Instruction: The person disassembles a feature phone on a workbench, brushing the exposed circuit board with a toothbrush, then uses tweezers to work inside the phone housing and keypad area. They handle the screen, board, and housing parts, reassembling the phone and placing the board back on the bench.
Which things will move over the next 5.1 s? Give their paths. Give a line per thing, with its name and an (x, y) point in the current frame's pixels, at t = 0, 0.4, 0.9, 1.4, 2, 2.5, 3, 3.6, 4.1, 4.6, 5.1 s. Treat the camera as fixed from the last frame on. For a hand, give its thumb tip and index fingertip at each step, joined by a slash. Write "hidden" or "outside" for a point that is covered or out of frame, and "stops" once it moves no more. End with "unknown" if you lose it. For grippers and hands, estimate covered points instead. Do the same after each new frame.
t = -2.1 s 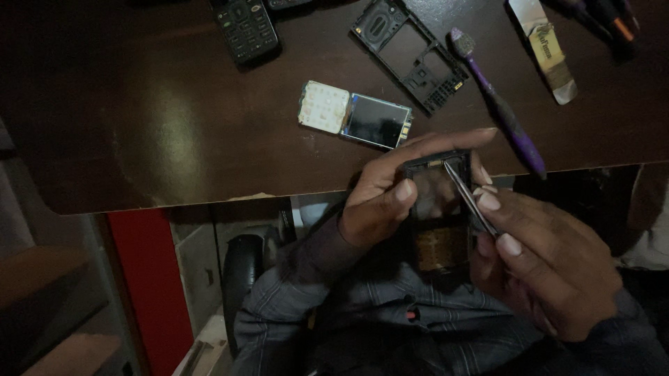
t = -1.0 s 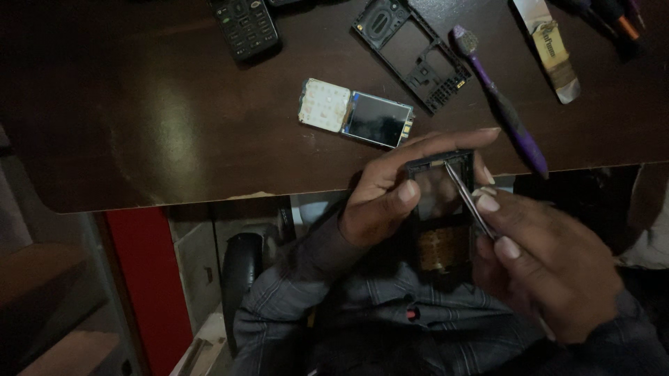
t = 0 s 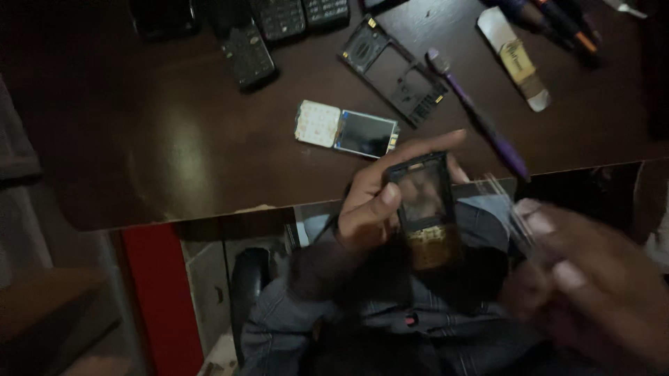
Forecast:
black phone front housing with keypad: (426, 212) (401, 212) (273, 191) (266, 177) (272, 173) (284, 168) stops
phone circuit board with screen and white keypad: (346, 129) (346, 129) (346, 129) (346, 129) (343, 125) (362, 129) (372, 220) (361, 231) (348, 237) (362, 233) (376, 228)
metal tweezers: (526, 236) (592, 115) (515, 84) (497, 85) stops
left hand: (389, 188)/(446, 144) (355, 196)/(402, 127) (239, 213)/(216, 150) (261, 206)/(211, 161) (271, 199)/(207, 147) (276, 189)/(226, 139) (366, 259)/(350, 210) (327, 237)/(329, 219) (317, 227)/(310, 220) (322, 230)/(323, 217) (355, 264)/(302, 210)
right hand: (534, 247)/(561, 227) (566, 111)/(590, 106) (517, 95)/(536, 94) (508, 119)/(524, 114) (373, 175)/(376, 134) (373, 163)/(382, 120) (402, 245)/(382, 207) (387, 237)/(368, 193) (407, 219)/(399, 167) (403, 256)/(397, 198) (418, 245)/(417, 188)

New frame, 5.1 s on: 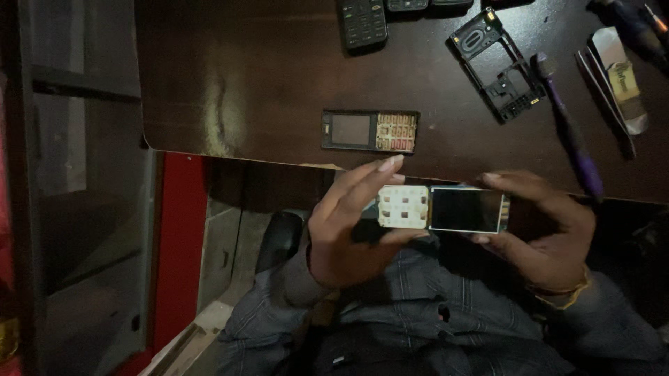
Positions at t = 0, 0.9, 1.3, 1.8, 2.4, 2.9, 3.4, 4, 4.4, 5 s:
black phone front housing with keypad: (370, 132) (370, 132) (370, 132) (366, 133) (374, 147) (419, 149) (432, 155) (436, 163) (441, 166) (442, 168)
phone circuit board with screen and white keypad: (443, 209) (472, 208) (528, 184) (551, 172) (551, 164) (551, 161) (529, 162) (508, 166) (502, 174) (478, 176)
left hand: (421, 234)/(394, 167) (438, 251)/(408, 190) (392, 200)/(343, 123) (341, 155)/(323, 109) (356, 182)/(337, 128) (414, 193)/(405, 115) (421, 197)/(419, 121) (438, 208)/(432, 131) (445, 214)/(441, 134) (445, 211)/(445, 136)
right hand: (478, 236)/(494, 180) (490, 230)/(499, 164) (554, 203)/(563, 147) (576, 188)/(597, 131) (566, 182)/(598, 140) (562, 189)/(598, 129) (533, 190)/(573, 129) (515, 194)/(547, 136) (505, 205)/(540, 147) (477, 202)/(500, 148)

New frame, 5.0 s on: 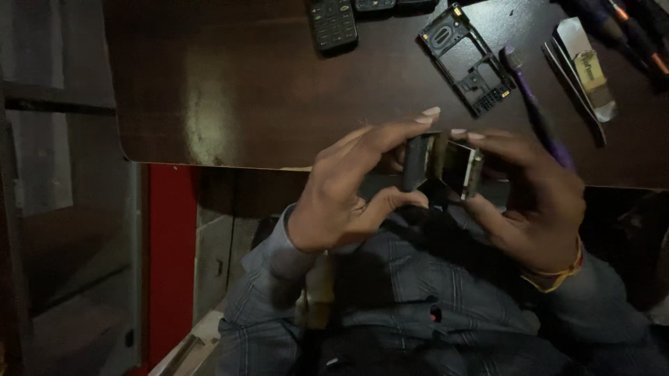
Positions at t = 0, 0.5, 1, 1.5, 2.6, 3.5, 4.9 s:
black phone front housing with keypad: (420, 161) (414, 163) (407, 161) (403, 145) (414, 173) (423, 165) (421, 118)
phone circuit board with screen and white keypad: (457, 167) (430, 162) (419, 161) (409, 149) (417, 174) (426, 166) (421, 119)
left hand: (426, 203)/(419, 129) (427, 200)/(419, 130) (414, 191)/(411, 120) (391, 150)/(392, 98) (398, 146)/(403, 119) (417, 171)/(403, 108) (417, 137)/(390, 77)
right hand: (457, 193)/(475, 138) (430, 188)/(444, 131) (416, 180)/(431, 137) (407, 175)/(441, 137) (441, 202)/(438, 167) (459, 219)/(453, 167) (594, 138)/(608, 136)

